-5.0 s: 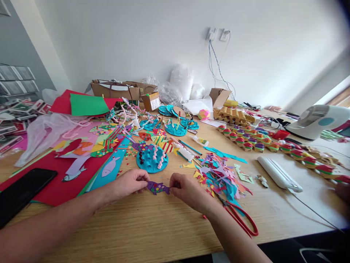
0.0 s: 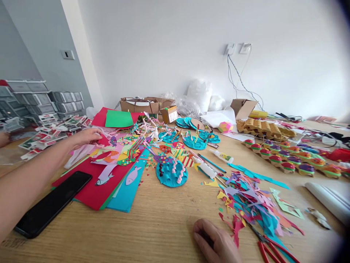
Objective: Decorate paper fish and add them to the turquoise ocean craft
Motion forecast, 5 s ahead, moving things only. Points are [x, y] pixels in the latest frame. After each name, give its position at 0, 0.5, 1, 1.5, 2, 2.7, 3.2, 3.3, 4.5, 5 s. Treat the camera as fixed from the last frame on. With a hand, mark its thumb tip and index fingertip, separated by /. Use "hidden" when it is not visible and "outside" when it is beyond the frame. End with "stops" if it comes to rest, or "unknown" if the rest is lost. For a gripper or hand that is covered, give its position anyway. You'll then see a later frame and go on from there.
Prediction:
red paper fish: [102, 141] [161, 188] [176, 212] [177, 210] [180, 209] [180, 212] stops
translucent pen with black ends: [208, 166] [208, 166] [208, 166] [208, 166] [208, 166] [208, 166] [207, 162] [207, 162] [224, 166] [203, 159]
left hand: [106, 135]/[106, 138] [160, 180]/[156, 179] [176, 212]/[173, 204] [167, 205]/[171, 209] [172, 211]/[173, 218] [164, 210]/[175, 216] unknown
right hand: [195, 232]/[196, 241] [194, 231]/[190, 223] [190, 214]/[185, 217] [191, 209]/[184, 209] [206, 201]/[203, 201] [222, 167]/[218, 166] [209, 165]/[210, 162] [208, 164]/[209, 161] [215, 178]/[215, 175] [196, 166]/[197, 164]

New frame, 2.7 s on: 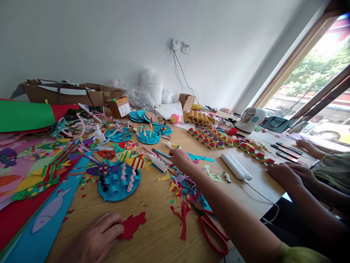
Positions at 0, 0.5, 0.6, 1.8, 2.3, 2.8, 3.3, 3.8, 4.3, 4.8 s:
translucent pen with black ends: [161, 159] [160, 156] [160, 156] [171, 162] [153, 157] [148, 160] [144, 165] [141, 172] [143, 167] [139, 172]
right hand: [172, 158]/[169, 158] [162, 159]/[163, 155] [161, 158]/[162, 154] [163, 177]/[164, 173] [146, 167]/[148, 164] [145, 172]/[145, 172] [144, 178]/[144, 178] [140, 183]/[142, 182] [141, 181]/[141, 177] [136, 183]/[139, 182]

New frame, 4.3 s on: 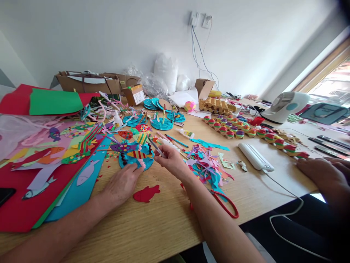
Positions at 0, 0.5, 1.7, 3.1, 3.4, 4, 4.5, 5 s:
translucent pen with black ends: [156, 147] [153, 150] [151, 150] stops
left hand: [132, 174]/[145, 168] [134, 174]/[145, 166] [133, 179]/[145, 171] [135, 181]/[144, 174] [135, 181]/[143, 174] [135, 180]/[144, 174] [135, 181]/[143, 175] [133, 184]/[141, 178]
right hand: [155, 159]/[155, 155] [150, 159]/[152, 159] [152, 157]/[154, 161] [151, 159]/[155, 163] stops

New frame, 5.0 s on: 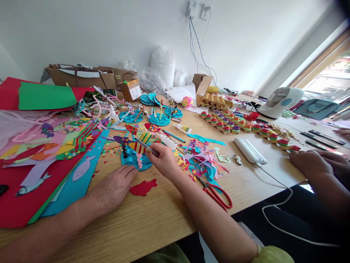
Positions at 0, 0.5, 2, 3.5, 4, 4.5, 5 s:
translucent pen with black ends: [145, 146] [145, 149] [143, 153] [141, 153] [142, 152] [151, 146] [174, 146]
left hand: [129, 178]/[138, 173] [128, 180]/[137, 177] [133, 177]/[142, 170] [132, 185]/[137, 175] [131, 183]/[136, 177] [126, 182]/[136, 177] [116, 191]/[124, 196]
right hand: [147, 153]/[153, 158] [144, 155]/[147, 156] [140, 160]/[145, 156] [144, 156]/[146, 161] [143, 157]/[145, 157] [155, 151]/[152, 151] [179, 151]/[169, 156]

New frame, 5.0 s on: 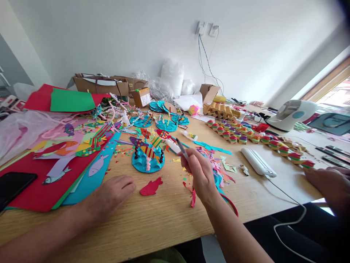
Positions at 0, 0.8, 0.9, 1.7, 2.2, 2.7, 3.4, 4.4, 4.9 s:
red paper fish: [151, 188] [151, 188] [151, 188] [154, 188] [155, 187] [160, 205] [165, 201] [160, 202] [159, 202]
translucent pen with black ends: [183, 150] [175, 190] [181, 187] [185, 200] [171, 184] [172, 188] [192, 197] [181, 210] [178, 214]
left hand: [127, 188]/[133, 194] [125, 188]/[141, 183] [129, 194]/[144, 191] [134, 199]/[152, 199] [141, 208]/[159, 203] [136, 212]/[155, 210] [159, 210]/[164, 210] [147, 219]/[156, 213] [146, 218]/[155, 214]
right hand: [188, 155]/[178, 159] [184, 197]/[177, 196] [186, 198]/[179, 187] [173, 195]/[172, 195] [168, 188]/[161, 177] [169, 192]/[163, 182] [184, 190]/[179, 188] [163, 204]/[160, 207] [161, 207]/[158, 208]

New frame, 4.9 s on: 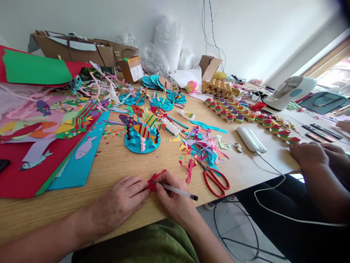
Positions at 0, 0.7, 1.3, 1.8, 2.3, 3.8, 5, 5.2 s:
translucent pen with black ends: [175, 190] [175, 189] [175, 190] [178, 189] [177, 189] [175, 178] stops
right hand: [157, 185]/[155, 187] [157, 184]/[154, 187] [157, 186]/[153, 189] [159, 184]/[157, 186] [158, 184]/[155, 187] [157, 181]/[156, 182] stops

